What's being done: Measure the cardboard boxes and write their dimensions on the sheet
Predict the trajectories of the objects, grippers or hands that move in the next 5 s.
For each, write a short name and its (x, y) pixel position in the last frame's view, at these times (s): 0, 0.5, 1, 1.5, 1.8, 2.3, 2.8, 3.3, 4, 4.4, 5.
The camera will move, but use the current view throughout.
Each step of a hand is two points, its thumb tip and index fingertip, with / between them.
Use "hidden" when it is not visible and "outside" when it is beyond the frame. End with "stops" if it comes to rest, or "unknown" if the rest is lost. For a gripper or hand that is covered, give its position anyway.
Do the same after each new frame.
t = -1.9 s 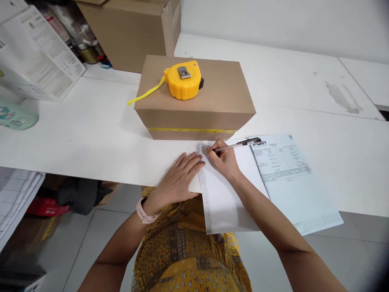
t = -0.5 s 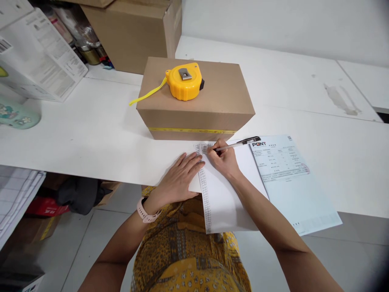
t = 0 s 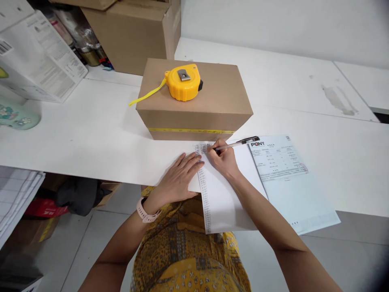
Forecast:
yellow tape measure: (184, 82) (184, 82) (184, 82) (184, 82) (184, 82) (184, 82) (184, 82) (184, 82) (218, 93) (130, 55) (120, 66)
black and clear pen: (236, 144) (234, 144) (236, 144) (236, 142) (235, 142) (236, 143) (253, 164) (246, 166) stops
left hand: (201, 192)/(205, 164) (201, 192)/(205, 164) (202, 193)/(205, 164) (202, 193)/(205, 164) (201, 192)/(204, 164) (200, 192)/(205, 164) (200, 192)/(205, 164) (192, 113)/(180, 67) (238, 71)/(219, 69) (131, 30)/(136, 43) unknown
right hand: (208, 149)/(213, 152) (208, 149)/(213, 152) (209, 149)/(214, 152) (209, 149)/(215, 152) (209, 149)/(214, 152) (209, 149)/(214, 152) (249, 147)/(241, 143) (253, 151)/(245, 140) (272, 65)/(241, 104) (275, 43)/(267, 70) (240, 77)/(239, 92)

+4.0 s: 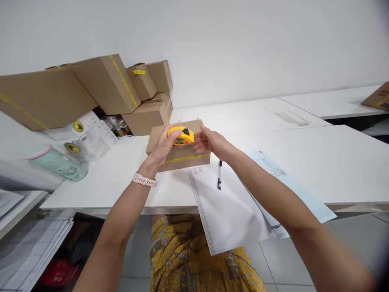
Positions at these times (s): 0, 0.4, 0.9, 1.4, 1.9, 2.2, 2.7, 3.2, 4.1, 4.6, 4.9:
yellow tape measure: (182, 136) (145, 130) (141, 134) (138, 137) (137, 151) (180, 176) (182, 163) (186, 164) (136, 152) (176, 172) (177, 173)
cardboard box with yellow tape stripe: (179, 148) (179, 148) (179, 148) (179, 148) (179, 148) (179, 148) (179, 148) (179, 148) (179, 141) (179, 131) (179, 131)
left hand: (181, 129)/(181, 127) (146, 124)/(148, 126) unknown
right hand: (198, 123)/(193, 139) (207, 112)/(209, 121) (202, 125)/(207, 132) (202, 126)/(206, 135) unknown

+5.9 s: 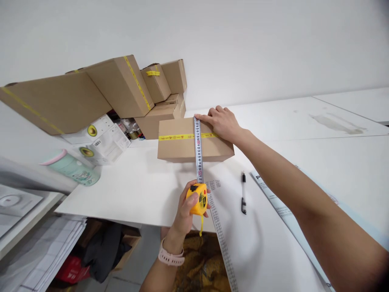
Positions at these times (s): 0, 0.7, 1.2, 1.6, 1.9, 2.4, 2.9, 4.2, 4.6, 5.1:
yellow tape measure: (198, 199) (183, 221) (198, 270) (204, 259) (189, 227) (182, 144) stops
black and clear pen: (244, 193) (244, 193) (244, 193) (244, 193) (244, 193) (250, 194) (253, 200) (236, 179) stops
cardboard box with yellow tape stripe: (196, 140) (193, 147) (193, 154) stops
left hand: (198, 193)/(198, 185) (179, 226)/(187, 199) (202, 285)/(204, 242) (210, 276)/(192, 221) (199, 239)/(173, 197) (187, 151)/(184, 139) (212, 205)/(215, 196) stops
right hand: (207, 121)/(196, 116) (203, 135)/(206, 123) (232, 155)/(221, 149) (234, 191)/(227, 187) (234, 193)/(237, 196) (249, 186)/(242, 183) (250, 185)/(240, 194) (219, 181)/(228, 186) stops

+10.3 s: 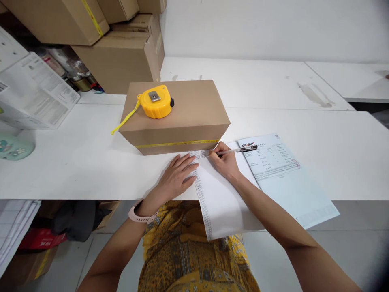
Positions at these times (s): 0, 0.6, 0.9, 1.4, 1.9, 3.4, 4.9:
yellow tape measure: (156, 102) (156, 102) (156, 102) (156, 102) (155, 97) (106, 103) (188, 160)
black and clear pen: (233, 150) (233, 150) (232, 152) (238, 165) (250, 174) stops
left hand: (195, 176)/(199, 165) (195, 176)/(199, 166) (195, 176)/(199, 166) (190, 172)/(194, 165) (172, 108)/(148, 81) (96, 87)/(108, 97) (188, 144)/(196, 151)
right hand: (210, 152)/(217, 155) (210, 152)/(217, 156) (209, 152)/(217, 155) (245, 152)/(235, 143) (252, 155)/(245, 144) (214, 94)/(215, 108) (179, 69)/(184, 83)

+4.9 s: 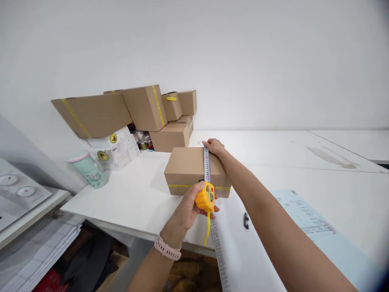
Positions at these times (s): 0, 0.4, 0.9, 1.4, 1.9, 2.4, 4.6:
yellow tape measure: (205, 197) (209, 203) (195, 206) (155, 189) (187, 214) (204, 229) (212, 286)
cardboard box with yellow tape stripe: (198, 171) (198, 171) (198, 171) (201, 171) (203, 161) (202, 162) (200, 167)
left hand: (205, 181)/(210, 189) (207, 186)/(215, 193) (194, 194)/(196, 190) (159, 186)/(161, 180) (190, 205)/(190, 194) (209, 218)/(209, 210) outside/(212, 259)
right hand: (203, 141)/(206, 147) (202, 144)/(205, 149) (218, 130)/(214, 139) (230, 157)/(227, 153) (223, 140)/(221, 144) (220, 144)/(210, 137) (231, 174)/(224, 174)

